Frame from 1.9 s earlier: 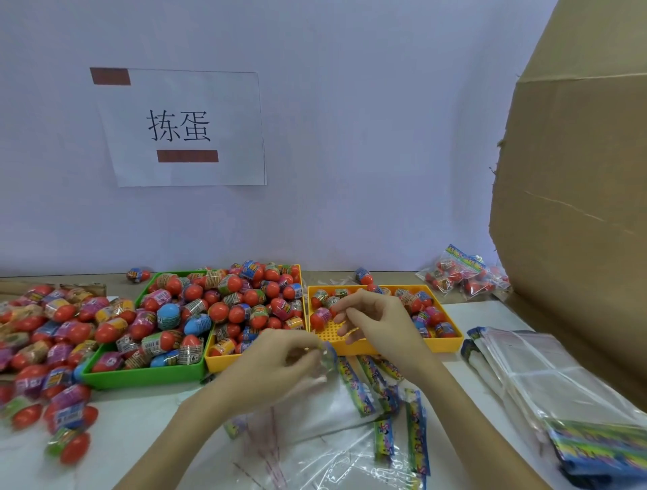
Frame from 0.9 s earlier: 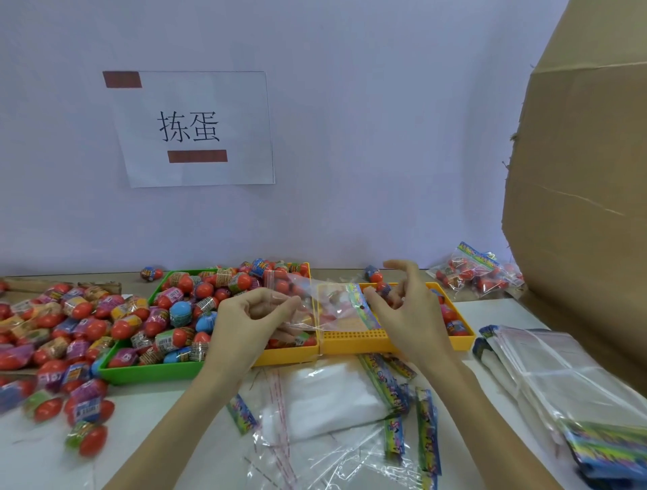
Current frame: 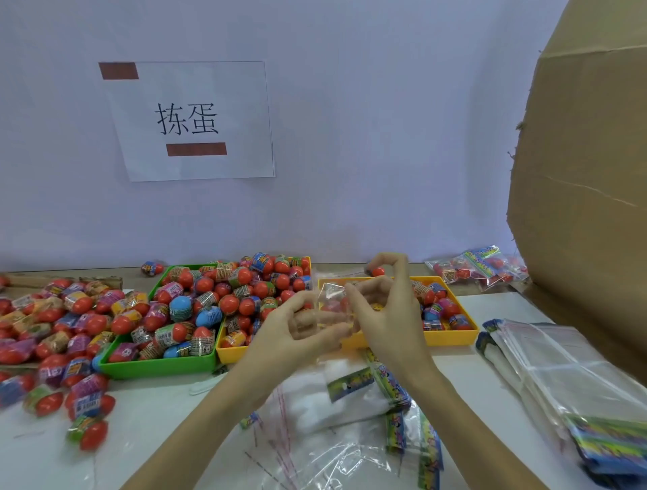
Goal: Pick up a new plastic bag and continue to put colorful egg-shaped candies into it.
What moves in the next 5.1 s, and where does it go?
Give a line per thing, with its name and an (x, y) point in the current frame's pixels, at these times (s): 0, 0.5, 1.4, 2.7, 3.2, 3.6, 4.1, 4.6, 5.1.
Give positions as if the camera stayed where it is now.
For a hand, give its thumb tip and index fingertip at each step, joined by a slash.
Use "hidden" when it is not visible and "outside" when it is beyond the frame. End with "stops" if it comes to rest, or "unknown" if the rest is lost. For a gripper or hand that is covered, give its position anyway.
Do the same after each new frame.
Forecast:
clear plastic bag with colorful header: (341, 338) (318, 339) (317, 345) (293, 333) (295, 336) (298, 338) (307, 343) (311, 349) (303, 357)
red egg candy with pink wrapper: (329, 311) (329, 311) (329, 311) (329, 311) (337, 316) (350, 316) (344, 268) (308, 310) (295, 363)
left hand: (345, 325)/(335, 296) (317, 311)/(317, 307) (336, 329)/(329, 304) (311, 316)/(309, 306) (313, 316)/(312, 307) (317, 319)/(316, 309) (328, 324)/(324, 313) (332, 316)/(327, 308) (310, 335)/(327, 312)
right hand: (348, 287)/(366, 272) (327, 308)/(337, 301) (327, 311)/(325, 312) (376, 301)/(360, 292) (341, 311)/(331, 295) (343, 315)/(336, 307) (342, 279)/(348, 254) (322, 302)/(316, 296) (300, 321)/(298, 334)

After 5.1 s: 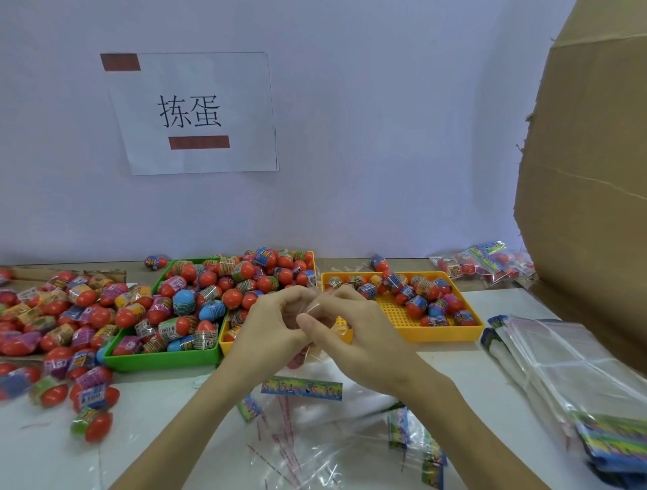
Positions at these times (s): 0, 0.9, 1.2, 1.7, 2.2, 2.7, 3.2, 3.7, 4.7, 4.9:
clear plastic bag with colorful header: (306, 352) (302, 341) (300, 339) (301, 340) (302, 340) (305, 347) (306, 346) (308, 349) (304, 343) (305, 341)
red egg candy with brown-green wrapper: hidden (348, 294) (347, 294) (353, 270) (317, 292) (312, 301) (307, 310) (316, 342) (308, 351) (309, 351)
left hand: (313, 329)/(330, 307) (322, 314)/(318, 304) (319, 312)/(316, 304) (322, 314)/(317, 301) (326, 313)/(319, 302) (323, 318)/(324, 302) (333, 314)/(327, 299) (322, 318)/(325, 301) (326, 312)/(319, 302) (325, 311)/(318, 302)
right hand: (303, 315)/(302, 329) (378, 277)/(363, 273) (344, 305)/(334, 298) (351, 276)/(367, 271) (325, 301)/(324, 281) (311, 307)/(306, 295) (324, 294)/(321, 291) (312, 310)/(321, 313) (376, 283)/(360, 278) (364, 301)/(357, 300)

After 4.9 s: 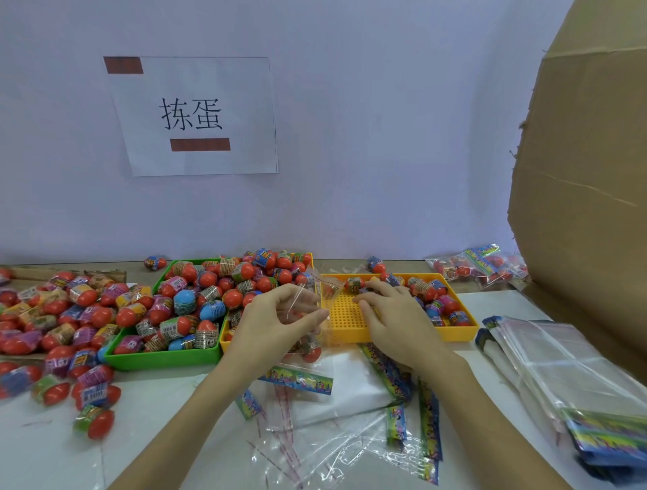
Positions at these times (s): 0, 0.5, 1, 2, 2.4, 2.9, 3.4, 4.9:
red egg candy with blue wrapper: (365, 293) (364, 270) (326, 283) (308, 315) (304, 316) (301, 315) (302, 317) (308, 317)
red egg candy with blue wrapper: hidden hidden hidden hidden hidden hidden (359, 260) (325, 309)
left hand: (324, 311)/(318, 302) (326, 314)/(318, 302) (336, 320)/(328, 300) (332, 314)/(328, 297) (325, 315)/(326, 299) (323, 309)/(319, 297) (327, 312)/(322, 299) (334, 318)/(329, 294)
right hand: (362, 302)/(355, 301) (360, 277)/(373, 269) (329, 293)/(332, 268) (323, 301)/(311, 296) (322, 301)/(316, 309) (388, 303)/(372, 305) (362, 265)/(363, 239) (327, 300)/(331, 297)

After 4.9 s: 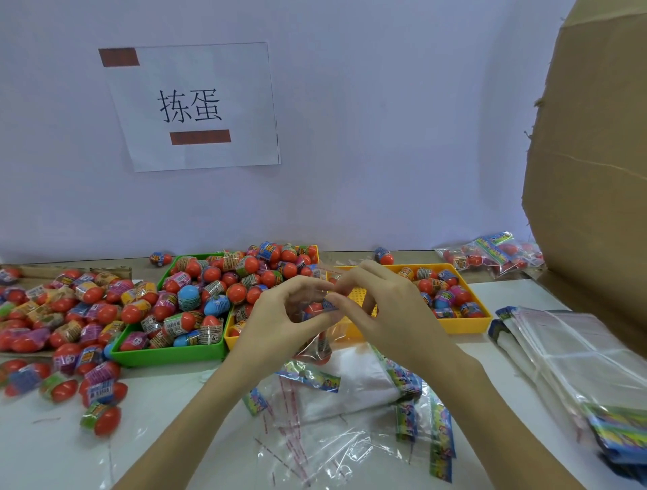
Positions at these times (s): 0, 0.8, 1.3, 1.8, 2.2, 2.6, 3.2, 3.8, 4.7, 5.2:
clear plastic bag with colorful header: (315, 338) (313, 342) (320, 333) (342, 337) (341, 344) (345, 350) (347, 353) (342, 355) (323, 338) (310, 329)
red egg candy with pink wrapper: hidden (295, 357) (305, 350) (328, 353) (328, 363) (330, 366) (333, 370) (327, 371) (308, 352) (295, 343)
red egg candy with brown-green wrapper: (318, 352) (319, 357) (330, 349) (354, 352) (353, 362) (356, 367) (359, 371) (354, 374) (331, 357) (318, 347)
red egg candy with blue wrapper: (312, 311) (308, 314) (305, 315) (326, 321) (332, 330) (334, 335) (338, 336) (333, 339) (315, 327) (300, 317)
red egg candy with blue wrapper: (330, 302) (330, 329) (333, 322) (352, 326) (351, 338) (354, 342) (357, 345) (353, 347) (337, 332) (322, 321)
thin clear adhesive backing strip: hidden hidden hidden hidden hidden hidden hidden hidden (374, 272) (403, 269)
left hand: (340, 312)/(334, 286) (336, 310)/(329, 284) (336, 304)/(323, 282) (316, 288)/(325, 285) (322, 291)/(335, 286) (325, 299)/(345, 296) (326, 301)/(347, 294) (324, 300)/(345, 293) (303, 284)/(321, 289) (280, 273)/(302, 280)
right hand: (332, 293)/(336, 290) (338, 287)/(336, 286) (346, 280)/(341, 282) (368, 285)/(363, 288) (333, 289)/(329, 278) (334, 292)/(332, 281) (339, 287)/(337, 284) (336, 288)/(336, 283) (394, 260)/(395, 263) (414, 261)/(412, 263)

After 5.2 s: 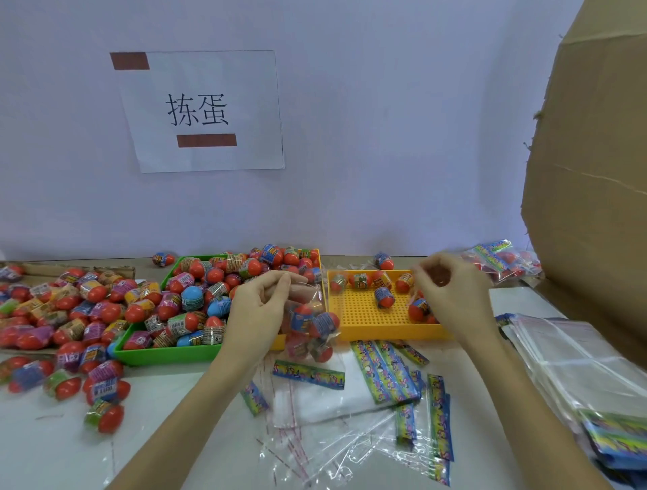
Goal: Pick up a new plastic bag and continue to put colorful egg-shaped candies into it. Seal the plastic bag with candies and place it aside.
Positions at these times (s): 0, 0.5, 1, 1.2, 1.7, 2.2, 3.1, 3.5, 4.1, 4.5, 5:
clear plastic bag with colorful header: (312, 331) (313, 331) (320, 336) (338, 333) (340, 339) (338, 340) (341, 350) (343, 345) (338, 329) (339, 300) (328, 312)
red egg candy with pink wrapper: (297, 346) (299, 347) (304, 351) (326, 352) (326, 351) (324, 352) (328, 360) (328, 355) (323, 340) (325, 311) (315, 321)
red egg candy with brown-green wrapper: (320, 350) (323, 351) (328, 355) (349, 352) (350, 349) (350, 350) (352, 361) (352, 353) (351, 340) (352, 310) (340, 321)
red egg candy with blue wrapper: (302, 319) (303, 321) (309, 325) (324, 324) (323, 321) (322, 321) (325, 332) (327, 324) (323, 307) (323, 282) (317, 297)
red egg candy with blue wrapper: (325, 324) (327, 325) (332, 329) (347, 325) (349, 325) (348, 324) (349, 333) (351, 328) (347, 313) (348, 284) (340, 301)
left hand: (284, 276)/(305, 283) (288, 277)/(307, 280) (294, 278)/(311, 285) (305, 274)/(319, 286) (308, 302)/(317, 292) (298, 310)/(310, 297) (303, 324)/(322, 311) (308, 313)/(316, 303) (312, 285)/(312, 265) (314, 288)/(318, 280) (305, 280)/(308, 270)
right hand: (415, 267)/(414, 269) (353, 311)/(365, 310) (344, 299)/(341, 301) (357, 291)/(354, 295) (363, 292)/(359, 292) (365, 297)/(356, 288) (370, 308)/(358, 309) (373, 299)/(360, 306) (361, 292)/(356, 279) (370, 273)/(359, 268) (362, 284)/(354, 280)

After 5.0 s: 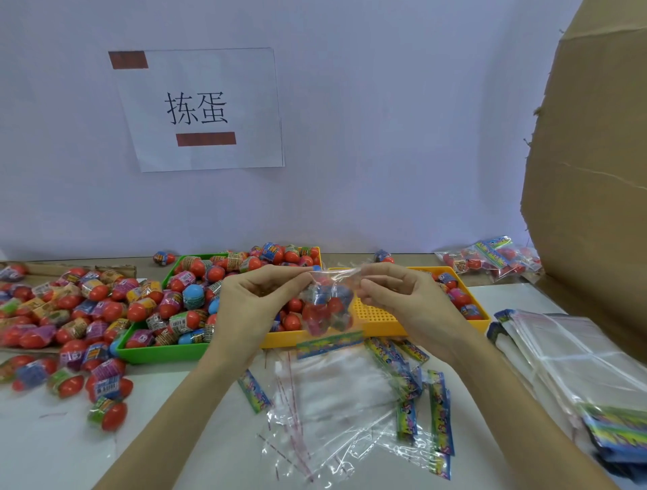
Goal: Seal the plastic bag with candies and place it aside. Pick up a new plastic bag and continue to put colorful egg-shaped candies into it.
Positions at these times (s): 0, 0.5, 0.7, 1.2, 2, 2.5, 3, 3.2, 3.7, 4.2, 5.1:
clear plastic bag with colorful header: (329, 309) (358, 308) (345, 294) (349, 270) (388, 253) (436, 257) stops
red egg candy with pink wrapper: (315, 318) (324, 295) (327, 286) (334, 266) hidden hidden hidden hidden hidden hidden hidden
red egg candy with brown-green wrapper: (341, 318) (346, 293) (348, 284) (353, 262) hidden hidden hidden hidden hidden hidden hidden
red egg candy with blue wrapper: (341, 298) (350, 290) (354, 287) (362, 280) hidden hidden hidden hidden hidden hidden hidden
clear plastic bag with colorful header: hidden hidden hidden (346, 380) (346, 380) (346, 380) (346, 380) (346, 380) (349, 378) (353, 373) (338, 331)
left hand: (305, 278)/(308, 268) (343, 320)/(365, 312) (331, 316)/(365, 310) (319, 282)/(309, 288) (312, 284)/(321, 289) (299, 288)/(301, 279) (310, 309)/(311, 298) (362, 393)/(350, 360) (345, 352)/(351, 358) (350, 372)/(356, 373) (319, 293)/(312, 303)
right hand: (362, 281)/(354, 277) (365, 279)/(354, 316) (368, 281)/(358, 300) (370, 281)/(362, 281) (408, 262)/(404, 263) (417, 271)/(412, 257) (344, 316)/(340, 329) (348, 306)/(348, 317) (369, 322)/(351, 318) (351, 302)/(345, 307) (368, 273)/(355, 269)

